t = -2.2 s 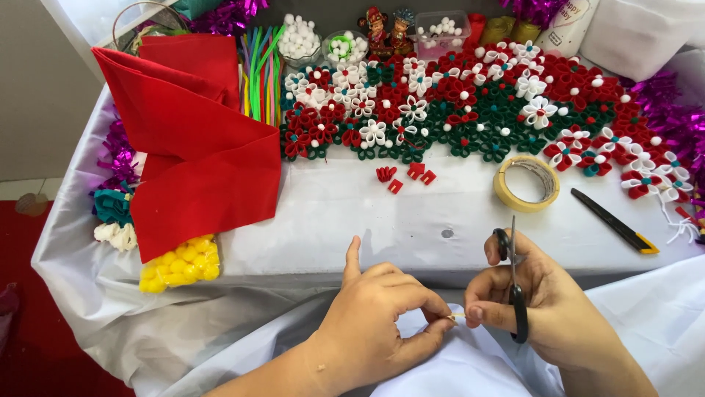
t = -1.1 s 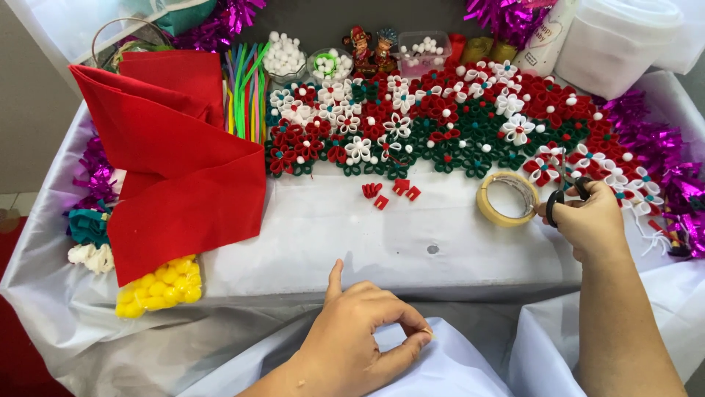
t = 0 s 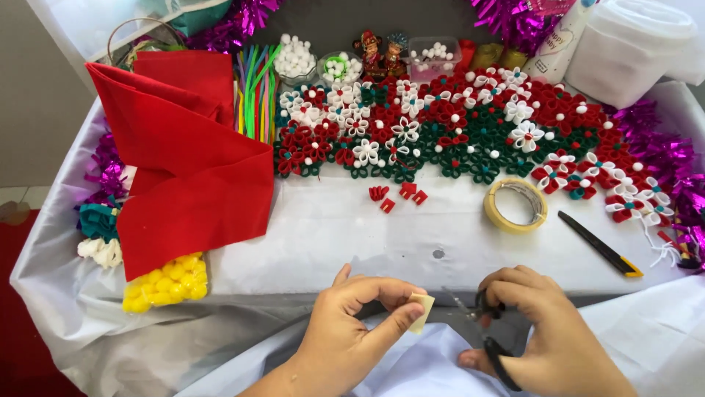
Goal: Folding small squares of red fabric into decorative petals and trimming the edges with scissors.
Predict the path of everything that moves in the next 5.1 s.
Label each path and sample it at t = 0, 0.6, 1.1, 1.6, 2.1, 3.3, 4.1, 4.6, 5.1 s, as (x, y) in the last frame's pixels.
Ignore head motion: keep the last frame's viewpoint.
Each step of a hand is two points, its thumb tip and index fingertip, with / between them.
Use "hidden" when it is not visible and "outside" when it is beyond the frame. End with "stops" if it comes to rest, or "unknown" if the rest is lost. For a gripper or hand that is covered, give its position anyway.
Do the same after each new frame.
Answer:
black-handled scissors: (485, 329) (470, 332) (473, 335) (535, 295) (554, 254) (524, 238) (473, 317) (461, 338) (464, 338)
roll of yellowish tape: (515, 205) (515, 205) (515, 205) (515, 205) (515, 205) (520, 210) (422, 250) stops
small piece of cream tape: (421, 311) (423, 329) (423, 334) (419, 331) (365, 268) (369, 270) (403, 314) (419, 336) (421, 336)
left hand: (419, 309)/(422, 304) (422, 325)/(416, 324) (423, 328)/(416, 327) (419, 322)/(417, 305) (363, 260)/(361, 236) (366, 261)/(366, 240) (402, 305)/(403, 298) (421, 332)/(406, 272) (423, 332)/(405, 281)
right hand: (458, 359)/(493, 324) (452, 371)/(497, 342) (458, 372)/(509, 344) (506, 306)/(540, 320) (523, 251)/(561, 287) (514, 254)/(538, 229) (449, 340)/(482, 315) (447, 369)/(494, 347) (450, 370)/(498, 351)

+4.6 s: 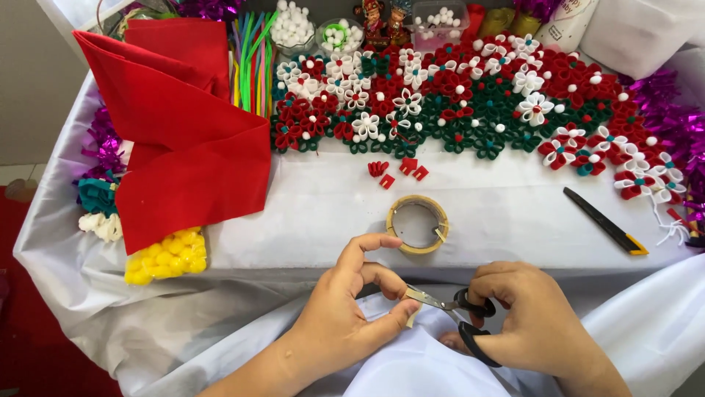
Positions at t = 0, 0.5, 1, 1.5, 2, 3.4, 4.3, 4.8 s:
black-handled scissors: (456, 312) (459, 313) (462, 307) (466, 276) (467, 275) (453, 310) (458, 315) (457, 285)
left hand: (413, 305)/(400, 245) (415, 305)/(398, 255) (412, 302)/(399, 270) (409, 299)/(398, 256) (407, 296)/(394, 254) (411, 299)/(391, 257) (417, 309)/(396, 267) (411, 303)/(389, 265)
right hand: (441, 342)/(489, 322) (443, 343)/(492, 325) (447, 334)/(502, 318) (443, 283)/(489, 309) (454, 274)/(480, 316) (438, 345)/(476, 325) (440, 343)/(491, 331) (432, 287)/(469, 323)

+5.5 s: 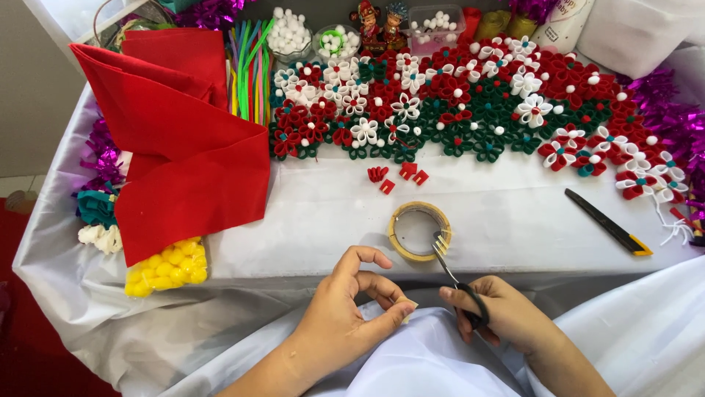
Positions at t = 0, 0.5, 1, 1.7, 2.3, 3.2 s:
black-handled scissors: (459, 288) (465, 295) (453, 314) (450, 315) (452, 314) (458, 293)
left hand: (411, 306)/(388, 271) (412, 306)/(390, 268) (414, 303)/(392, 263) (417, 308)/(393, 268) (415, 311)/(393, 270) (410, 322)/(413, 249)
right hand: (440, 289)/(467, 328) (471, 300)/(469, 338) (443, 348)/(468, 322) (442, 345)/(477, 325) (445, 339)/(493, 322) (444, 297)/(470, 334)

